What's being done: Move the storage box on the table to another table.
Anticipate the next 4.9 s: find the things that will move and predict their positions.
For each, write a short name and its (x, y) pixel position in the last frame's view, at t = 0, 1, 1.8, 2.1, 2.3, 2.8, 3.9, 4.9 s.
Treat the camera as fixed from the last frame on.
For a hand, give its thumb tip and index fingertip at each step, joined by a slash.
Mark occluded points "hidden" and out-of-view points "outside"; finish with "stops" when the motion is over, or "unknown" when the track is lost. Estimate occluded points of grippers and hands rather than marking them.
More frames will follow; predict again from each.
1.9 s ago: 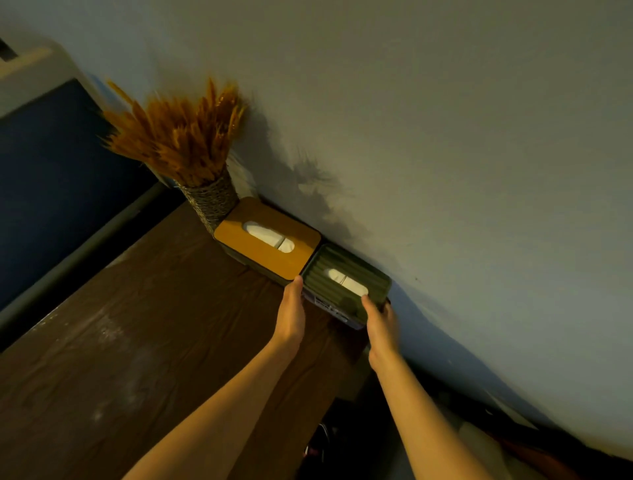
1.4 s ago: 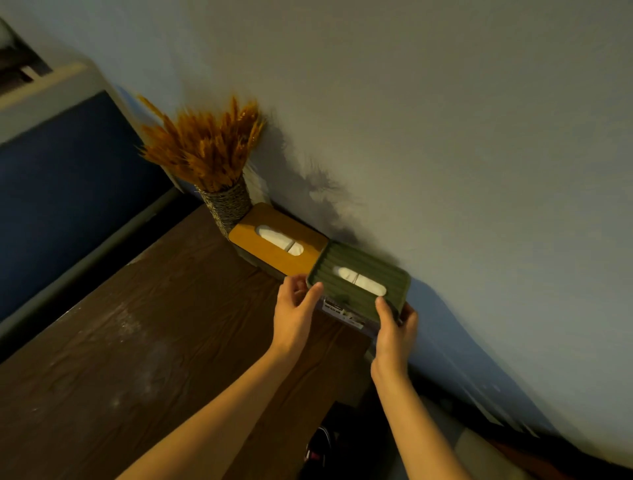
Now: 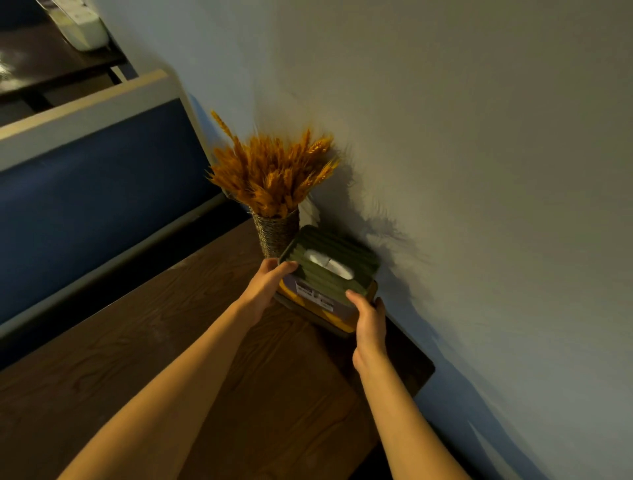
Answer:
green-lidded storage box: (328, 269) (321, 303) outside outside outside hidden hidden hidden
orange-lidded storage box: (318, 312) (320, 353) outside outside hidden hidden hidden hidden
left hand: (298, 259)/(286, 261) (281, 293)/(282, 303) outside unknown
right hand: (344, 290)/(365, 293) (350, 293)/(349, 294) outside outside unknown

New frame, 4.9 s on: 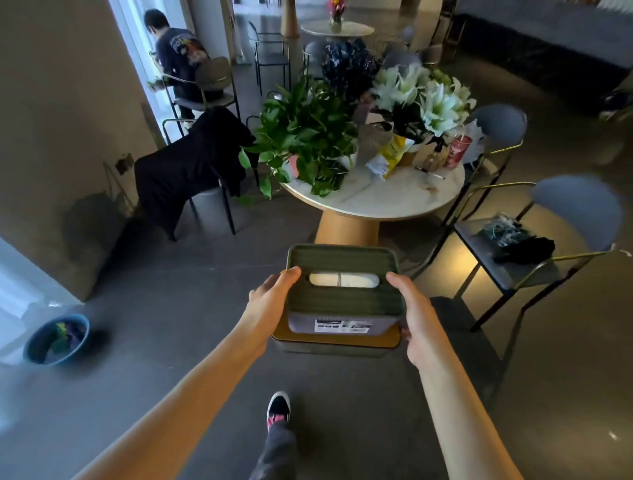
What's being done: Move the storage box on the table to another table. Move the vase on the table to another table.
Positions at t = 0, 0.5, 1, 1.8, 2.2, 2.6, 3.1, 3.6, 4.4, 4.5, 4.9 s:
green-lidded storage box: (343, 287) (357, 192) (382, 181) (382, 173) (389, 158) (385, 157) (385, 157) hidden hidden hidden hidden
orange-lidded storage box: (336, 339) (346, 226) (378, 205) (382, 194) (366, 182) (366, 182) (366, 182) hidden hidden hidden hidden
left hand: (296, 266)/(302, 278) (324, 149)/(327, 166) (367, 149)/(366, 159) (373, 144)/(370, 150) (391, 125)/(381, 132) (403, 127)/(411, 131) (488, 218)/(493, 233) outside unknown
right hand: (387, 272)/(379, 278) (384, 160)/(380, 167) (410, 151)/(406, 158) (408, 146)/(406, 150) (421, 133)/(418, 133) (433, 138)/(430, 138) (523, 251)/(521, 251) outside unknown

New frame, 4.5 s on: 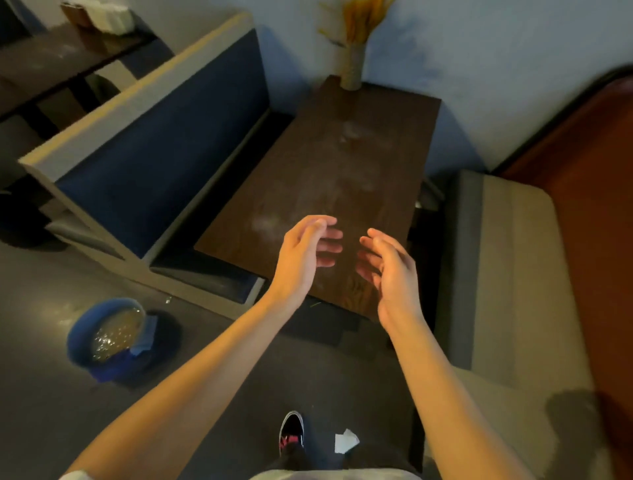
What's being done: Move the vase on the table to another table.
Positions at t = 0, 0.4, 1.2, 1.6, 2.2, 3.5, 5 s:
woven vase with dried wheat: (354, 55) (354, 55) (354, 55) (354, 55) (354, 55) (354, 55) (365, 42)
left hand: (322, 221)/(337, 224) (413, 172)/(424, 177) (380, 123)/(386, 123) (351, 108)/(356, 109) (366, 65)/(362, 72) (355, 56)/(352, 62) (369, 41)/(347, 38)
right hand: (375, 239)/(368, 229) (451, 187)/(445, 181) (415, 123)/(407, 122) (382, 102)/(374, 104) (378, 62)/(372, 63) (367, 54)/(367, 55) (370, 39)/(367, 33)

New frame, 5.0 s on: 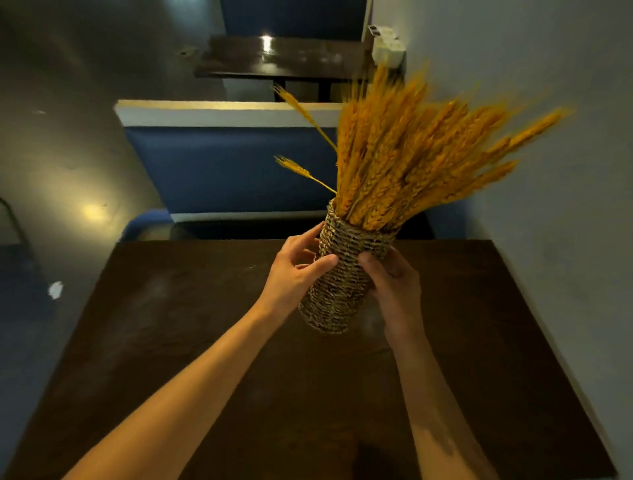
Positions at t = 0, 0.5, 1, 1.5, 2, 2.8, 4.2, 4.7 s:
woven vase with dried wheat: (348, 252) (140, 319) outside hidden hidden hidden outside outside
left hand: (334, 257)/(325, 222) (110, 367)/(90, 299) outside unknown
right hand: (353, 256)/(360, 243) (124, 341)/(173, 284) outside unknown

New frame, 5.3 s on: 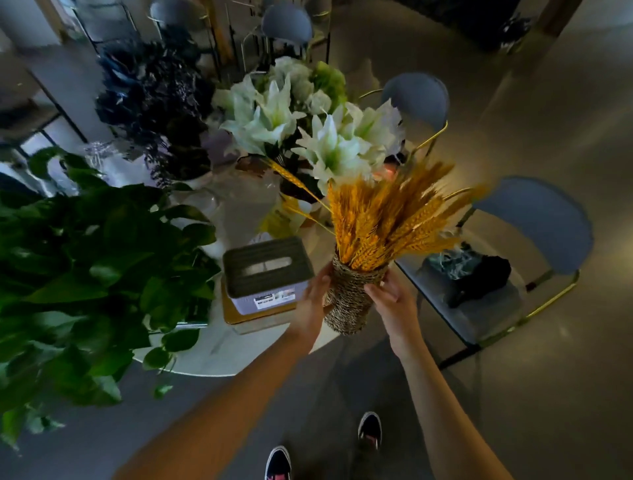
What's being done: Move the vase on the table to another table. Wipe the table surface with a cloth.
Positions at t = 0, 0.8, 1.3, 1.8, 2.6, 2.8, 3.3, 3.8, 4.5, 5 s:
woven vase with dried wheat: (354, 280) (335, 268) (336, 269) (337, 267) (337, 267) hidden hidden hidden hidden hidden
left hand: (328, 275)/(334, 263) (323, 269)/(333, 261) (331, 266)/(332, 267) (345, 295)/(360, 298) outside outside outside outside outside outside
right hand: (364, 286)/(368, 266) (359, 266)/(360, 250) (363, 270)/(361, 253) (389, 298)/(385, 292) outside outside outside outside outside outside

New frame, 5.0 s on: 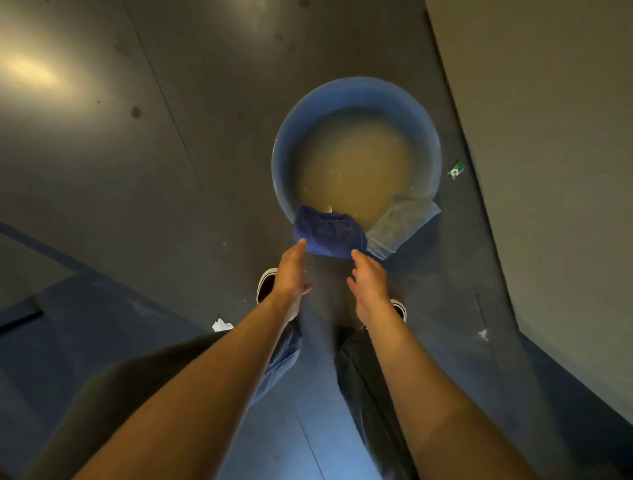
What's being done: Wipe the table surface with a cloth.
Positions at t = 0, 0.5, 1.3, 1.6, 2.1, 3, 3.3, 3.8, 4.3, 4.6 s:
dark blue cloth: (329, 233) (330, 242) (374, 404) hidden hidden hidden hidden hidden hidden hidden
left hand: (303, 241)/(307, 247) (312, 234)/(312, 244) (308, 426)/(369, 398) unknown
right hand: (351, 255)/(350, 257) (349, 248)/(349, 250) (581, 411)/(541, 380) unknown

